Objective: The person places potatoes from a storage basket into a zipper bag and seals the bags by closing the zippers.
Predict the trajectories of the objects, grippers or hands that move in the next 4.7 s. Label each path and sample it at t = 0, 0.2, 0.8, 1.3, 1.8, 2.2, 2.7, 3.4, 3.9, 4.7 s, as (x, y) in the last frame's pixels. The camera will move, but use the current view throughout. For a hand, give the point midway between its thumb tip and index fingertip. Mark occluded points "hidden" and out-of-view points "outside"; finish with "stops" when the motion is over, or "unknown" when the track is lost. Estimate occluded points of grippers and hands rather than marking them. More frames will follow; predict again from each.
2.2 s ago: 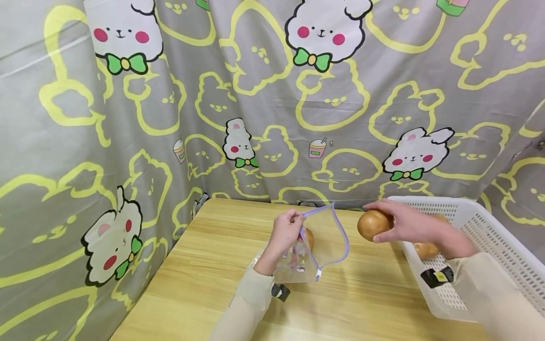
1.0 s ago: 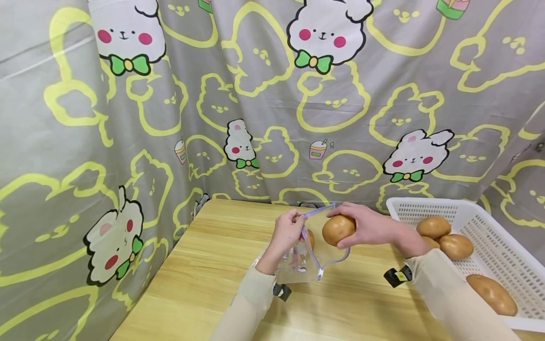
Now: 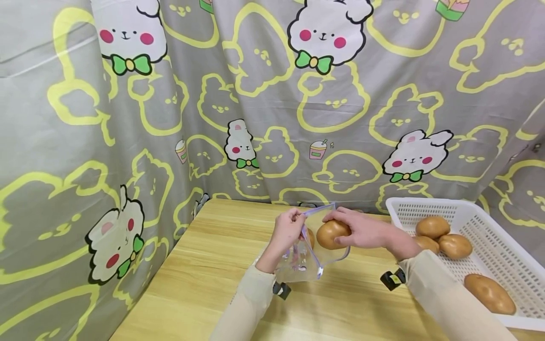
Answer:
brown potato: (332, 235) (331, 236) (329, 243) (329, 245) (330, 246) (329, 247) (327, 247) (309, 246) stops
right hand: (330, 234) (328, 235) (328, 244) (329, 246) (329, 247) (328, 247) (327, 246) (322, 246) (329, 242) (389, 221)

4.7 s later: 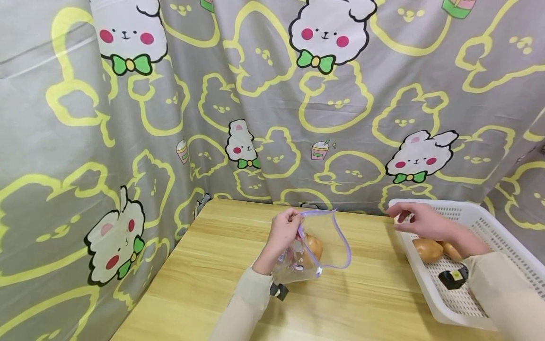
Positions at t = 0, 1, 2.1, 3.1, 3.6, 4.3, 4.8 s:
oval brown potato: (427, 250) (427, 250) (427, 250) (427, 252) (427, 248) (429, 232) (427, 223)
right hand: (392, 223) (418, 245) (423, 246) (429, 253) (431, 249) (434, 231) (432, 220)

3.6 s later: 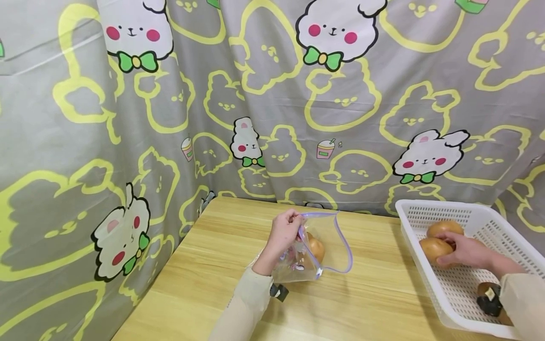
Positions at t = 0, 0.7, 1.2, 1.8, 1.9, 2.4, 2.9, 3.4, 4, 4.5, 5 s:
oval brown potato: (436, 251) (439, 235) (437, 226) (416, 226) (412, 226) (392, 229) (375, 233) (360, 234) (345, 236) (340, 238) (334, 240)
right hand: (439, 251) (442, 234) (440, 222) (416, 222) (412, 223) (392, 228) (373, 234) (359, 233) (342, 235) (336, 237) (329, 240)

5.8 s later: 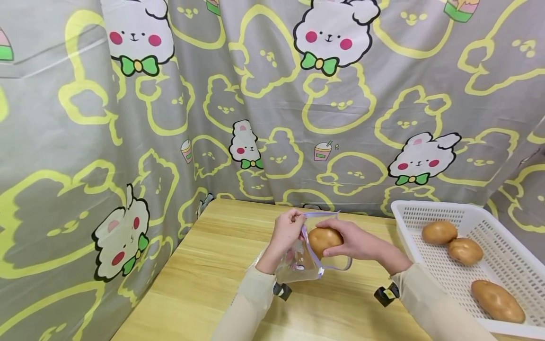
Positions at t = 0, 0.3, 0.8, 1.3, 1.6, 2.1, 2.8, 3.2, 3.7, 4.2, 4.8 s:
oval brown potato: (325, 242) (325, 241) (325, 240) (325, 243) (325, 248) (325, 250) (324, 251) stops
right hand: (320, 242) (320, 240) (320, 237) (323, 240) (324, 248) (329, 247) (329, 249) (340, 243) (390, 243) (437, 254) (468, 270)

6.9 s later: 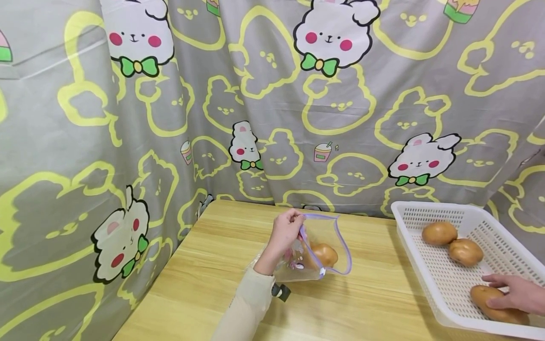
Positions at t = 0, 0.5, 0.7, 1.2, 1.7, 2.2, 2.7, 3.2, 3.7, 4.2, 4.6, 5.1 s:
long brown potato: (498, 305) (494, 293) (492, 289) (489, 280) (479, 269) (457, 255) (433, 245) (415, 240) (395, 237) (375, 232) (359, 233) (344, 236)

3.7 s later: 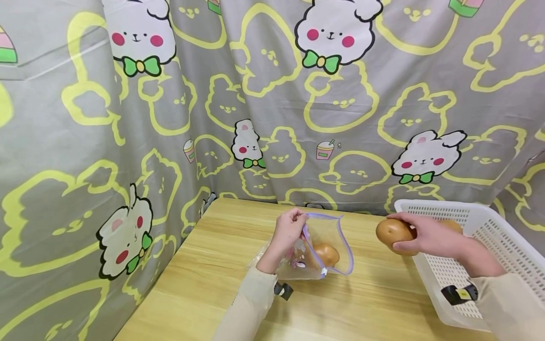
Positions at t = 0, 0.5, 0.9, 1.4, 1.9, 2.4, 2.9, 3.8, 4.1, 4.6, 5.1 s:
long brown potato: (397, 236) (376, 231) (361, 232) (345, 235) (337, 237) (333, 239) (330, 239) (325, 239) (323, 238) (319, 236) (314, 233)
right hand: (391, 234) (370, 232) (355, 233) (339, 232) (332, 233) (331, 234) (327, 235) stops

